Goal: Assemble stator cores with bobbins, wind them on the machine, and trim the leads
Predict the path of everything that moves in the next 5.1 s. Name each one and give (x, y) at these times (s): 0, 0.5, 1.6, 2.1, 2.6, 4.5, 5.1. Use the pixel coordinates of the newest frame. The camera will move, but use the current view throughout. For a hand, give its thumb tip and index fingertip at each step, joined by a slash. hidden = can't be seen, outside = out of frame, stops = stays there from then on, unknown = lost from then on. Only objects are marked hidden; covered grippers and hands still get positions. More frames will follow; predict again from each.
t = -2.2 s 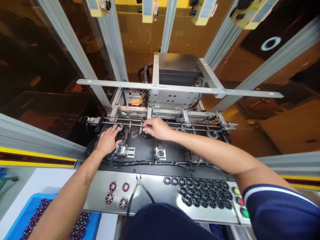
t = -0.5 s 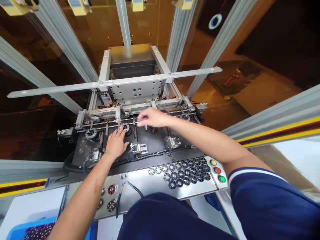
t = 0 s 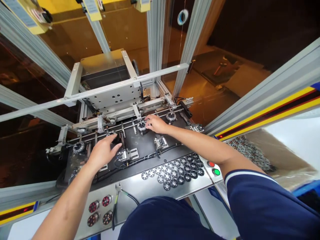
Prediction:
left hand: (121, 144)/(117, 135) (142, 140)/(144, 127) (169, 129)/(172, 116) (170, 129)/(174, 116) (170, 129)/(174, 116) (125, 191)/(126, 177) (92, 229)/(82, 223)
right hand: (145, 128)/(145, 125) (140, 117)/(143, 114) unknown

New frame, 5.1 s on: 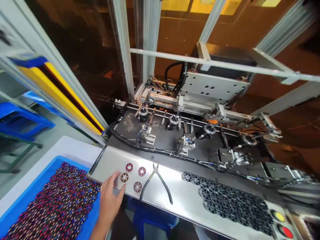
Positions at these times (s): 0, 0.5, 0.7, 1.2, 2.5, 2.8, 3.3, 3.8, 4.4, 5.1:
copper-wound stator: (125, 177) (118, 183) (98, 223) outside outside outside outside outside outside outside
left hand: (124, 184)/(119, 172) (124, 184)/(101, 174) (115, 220)/(81, 209) unknown

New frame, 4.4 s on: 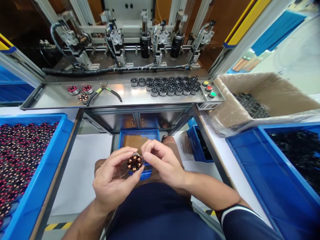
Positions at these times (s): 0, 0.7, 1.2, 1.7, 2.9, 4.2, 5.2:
copper-wound stator: (134, 163) (135, 163) (132, 160) (134, 165) (135, 170) (142, 166) (149, 167)
left hand: (140, 167)/(132, 153) (140, 168)/(135, 154) (140, 164)/(133, 150) (140, 170)/(136, 156) (142, 173)/(138, 157) (153, 179)/(136, 156) (143, 182)/(134, 161)
right hand: (144, 156)/(147, 159) (145, 154)/(148, 157) (149, 174)/(150, 156) (147, 165)/(150, 169) (150, 181)/(146, 181) (157, 169)/(152, 170) (160, 163)/(159, 167)

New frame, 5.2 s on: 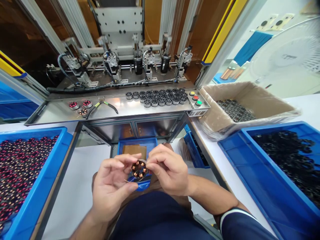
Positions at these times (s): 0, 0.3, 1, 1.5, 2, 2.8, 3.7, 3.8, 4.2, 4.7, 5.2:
copper-wound stator: (139, 169) (141, 167) (139, 167) (138, 167) (143, 166) (135, 168) (131, 174) (131, 178) (130, 170) (132, 170) (128, 168)
left hand: (134, 183)/(126, 164) (138, 176)/(142, 165) (140, 178)/(128, 160) (132, 179)/(132, 158) (138, 170)/(141, 163) (134, 178)/(132, 166) (111, 162)/(133, 158) (124, 161)/(147, 174) (118, 176)/(116, 164) (134, 183)/(134, 163) (130, 180)/(125, 164)
right hand: (148, 165)/(148, 169) (151, 169)/(148, 171) (144, 159)/(146, 166) (147, 167)/(145, 169) (151, 175)/(150, 154) (143, 170)/(144, 171) (140, 171)/(141, 173) (141, 176)/(141, 177) (140, 164)/(142, 170) (141, 168)/(142, 170) (139, 168)/(140, 171)

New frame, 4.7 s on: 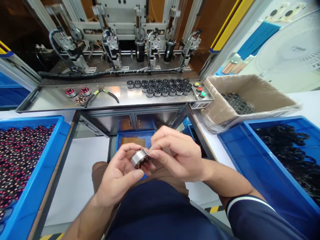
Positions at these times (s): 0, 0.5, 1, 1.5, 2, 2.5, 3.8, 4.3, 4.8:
copper-wound stator: (140, 158) (135, 155) (126, 147) (140, 152) (134, 149) (130, 152) (126, 162) (99, 163) (71, 181)
green-handled wire cutters: (102, 93) (102, 93) (102, 93) (102, 93) (102, 93) (102, 93) (102, 93) (102, 93) (119, 129)
left hand: (142, 171)/(141, 151) (137, 167)/(131, 152) (132, 161)/(122, 148) (139, 168)/(126, 138) (136, 156)/(137, 139) (130, 159)/(132, 141) (132, 170)/(127, 152) (107, 168)/(97, 155) (80, 186)/(65, 173)
right hand: (150, 155)/(151, 157) (149, 155)/(150, 158) (138, 163)/(140, 164) (135, 167)/(136, 146) (143, 166)/(146, 152) (136, 163)/(140, 161) (144, 166)/(139, 164) (121, 131)/(122, 122) unknown

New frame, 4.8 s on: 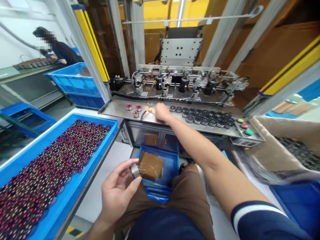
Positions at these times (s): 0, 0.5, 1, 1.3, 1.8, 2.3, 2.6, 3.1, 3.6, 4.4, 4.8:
copper-wound stator: (135, 171) (142, 162) (154, 166) (156, 168) (158, 168) (158, 170) (159, 172) (160, 170) (162, 172) (164, 177) (162, 174)
green-handled wire cutters: (163, 143) (185, 205) (179, 197) (174, 192) (175, 191) (174, 192) (174, 192) (180, 202) (177, 195) (178, 193) (183, 183)
left hand: (139, 178)/(134, 163) (145, 168)/(142, 156) (157, 172)/(153, 158) (158, 174)/(156, 160) (159, 174)/(158, 161) (155, 173)/(159, 167) (156, 174)/(160, 168) (156, 172)/(160, 166) (159, 176)/(164, 169) (160, 180)/(165, 174) (160, 182)/(162, 171)

